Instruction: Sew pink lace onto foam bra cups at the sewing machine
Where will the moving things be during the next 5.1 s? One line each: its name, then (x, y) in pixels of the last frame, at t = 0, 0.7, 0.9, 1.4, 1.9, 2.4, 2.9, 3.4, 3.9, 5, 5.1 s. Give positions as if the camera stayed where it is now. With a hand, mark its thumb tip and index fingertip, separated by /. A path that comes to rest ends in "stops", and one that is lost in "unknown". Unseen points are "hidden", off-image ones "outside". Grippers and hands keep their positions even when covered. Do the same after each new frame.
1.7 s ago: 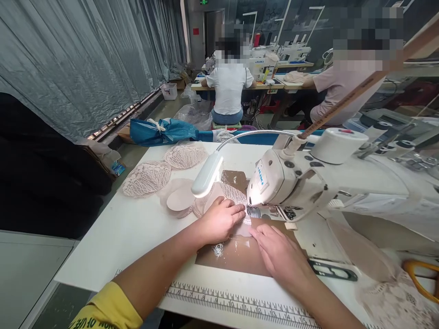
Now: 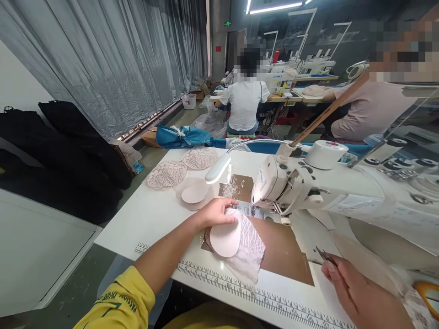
black thread snips: (327, 258) (255, 228) (251, 228) (254, 230) (248, 222) (255, 228) (256, 230) (260, 232) (246, 253) (259, 228) (260, 226)
pink lace foam bra cup: (235, 241) (229, 244) (229, 246) (231, 246) (231, 250) (228, 252) (234, 247) (241, 248) (247, 251) (260, 266) (260, 266)
pink lace foam bra cup: (195, 192) (195, 192) (195, 192) (195, 192) (195, 192) (195, 192) (195, 192) (195, 192) (208, 224) (222, 254) (222, 253)
left hand: (238, 222)/(237, 205) (241, 228)/(245, 228) (243, 232)/(244, 235) (245, 234)/(237, 239) (245, 236)/(247, 238) (229, 235)/(236, 226) (228, 220)/(220, 221) (225, 202)/(225, 205) (218, 204)/(216, 205) (244, 235)/(243, 234) (244, 233)/(245, 234)
right hand: (325, 269)/(320, 258) (251, 228)/(244, 220) (247, 229)/(242, 227) (249, 231)/(243, 232) (247, 227)/(244, 224) (244, 232)/(247, 239) (246, 229)/(242, 231) (252, 229)/(251, 233) (256, 260)/(243, 260) unknown

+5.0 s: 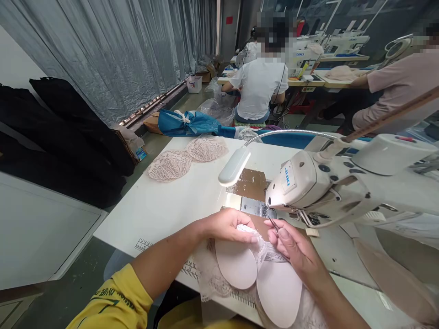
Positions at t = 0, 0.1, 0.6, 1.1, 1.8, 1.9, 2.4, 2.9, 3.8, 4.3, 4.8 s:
black thread snips: (275, 235) (277, 232) (270, 239) (270, 241) (268, 236) (266, 227) (267, 238) (268, 240) (266, 234) (320, 282) (260, 245)
pink lace foam bra cup: (281, 288) (281, 288) (281, 288) (281, 288) (281, 288) (281, 288) (281, 288) (281, 288) (281, 288) (282, 294) (244, 270)
pink lace foam bra cup: (232, 262) (232, 262) (235, 263) (236, 265) (232, 256) (232, 255) (234, 255) (233, 258) (232, 262) (227, 258) (201, 253)
left hand: (258, 242)/(255, 238) (259, 241)/(257, 239) (259, 241)/(258, 242) (251, 245)/(247, 242) (252, 237)/(248, 232) (254, 236)/(249, 233) (258, 236)/(254, 236) (259, 243)/(251, 241) (258, 243)/(253, 241) (234, 190)/(244, 208) (198, 236)/(196, 232)

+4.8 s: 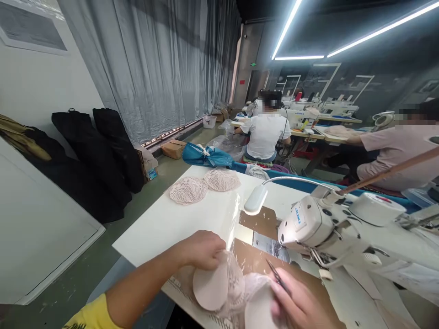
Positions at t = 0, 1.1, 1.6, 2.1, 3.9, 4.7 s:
black thread snips: (278, 277) outside outside outside outside outside
pink lace foam bra cup: (262, 304) (223, 179) stops
pink lace foam bra cup: (215, 282) (190, 188) stops
pink lace foam bra cup: hidden hidden outside (226, 244) (194, 233) (194, 233)
pink lace foam bra cup: hidden hidden outside (232, 307) outside outside
left hand: (213, 263)/(212, 257) (238, 246)/(239, 237) outside (244, 284)/(246, 264) (217, 257)/(223, 232) outside/(284, 314)
right hand: (263, 270)/(263, 285) outside unknown

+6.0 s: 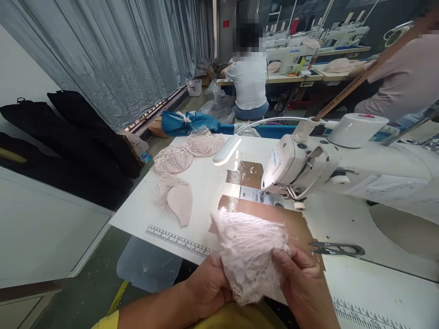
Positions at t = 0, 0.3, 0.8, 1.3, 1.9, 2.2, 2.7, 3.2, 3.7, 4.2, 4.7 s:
pink lace foam bra cup: (250, 253) (253, 272) (249, 275) (246, 282) (249, 282) (251, 281) (214, 211) (232, 217) (235, 209) (234, 205) (240, 199)
left hand: (248, 288)/(251, 273) (227, 297)/(235, 243) (239, 274)/(240, 260) (242, 259)/(241, 264) (248, 270)/(245, 260) (255, 251)/(246, 253) (242, 198)/(239, 205) (258, 214)/(258, 219) (260, 206)/(262, 204) (258, 202)/(264, 199) (253, 204)/(256, 192)
right hand: (271, 249)/(273, 258) (258, 263)/(262, 268) (249, 256)/(251, 269) (248, 256)/(253, 274) (253, 254)/(258, 268) (257, 246)/(258, 258) (289, 228)/(283, 229) (275, 225)/(259, 219) (278, 217)/(261, 207) (278, 217)/(260, 206) (273, 214)/(262, 205)

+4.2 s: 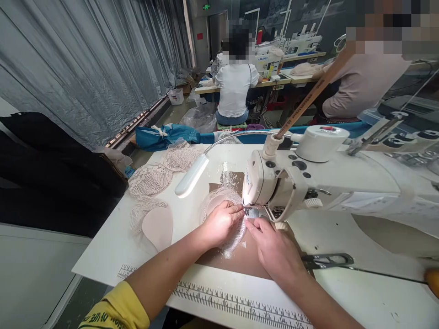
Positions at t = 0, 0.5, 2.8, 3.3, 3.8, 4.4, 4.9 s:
pink lace foam bra cup: (154, 225) (154, 225) hidden outside (249, 277) (251, 322) (252, 312)
pink lace foam bra cup: (224, 218) (229, 211) (214, 212) (213, 218) (163, 223) stops
left hand: (242, 219)/(248, 214) (238, 221)/(240, 206) unknown

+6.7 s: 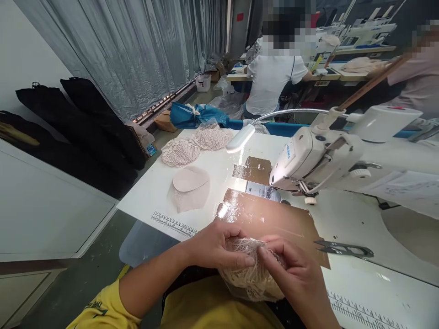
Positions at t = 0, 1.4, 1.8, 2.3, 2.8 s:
pink lace foam bra cup: (251, 270) (241, 196) (246, 205) (245, 197) (246, 191)
left hand: (253, 265)/(247, 250) (260, 215)/(263, 217) (272, 207)/(265, 215) (264, 201)/(268, 199) (261, 197)/(269, 194)
right hand: (261, 248)/(264, 260) (285, 213)/(272, 211) (284, 220)/(266, 209) (285, 216)/(267, 203) (285, 217)/(266, 204)

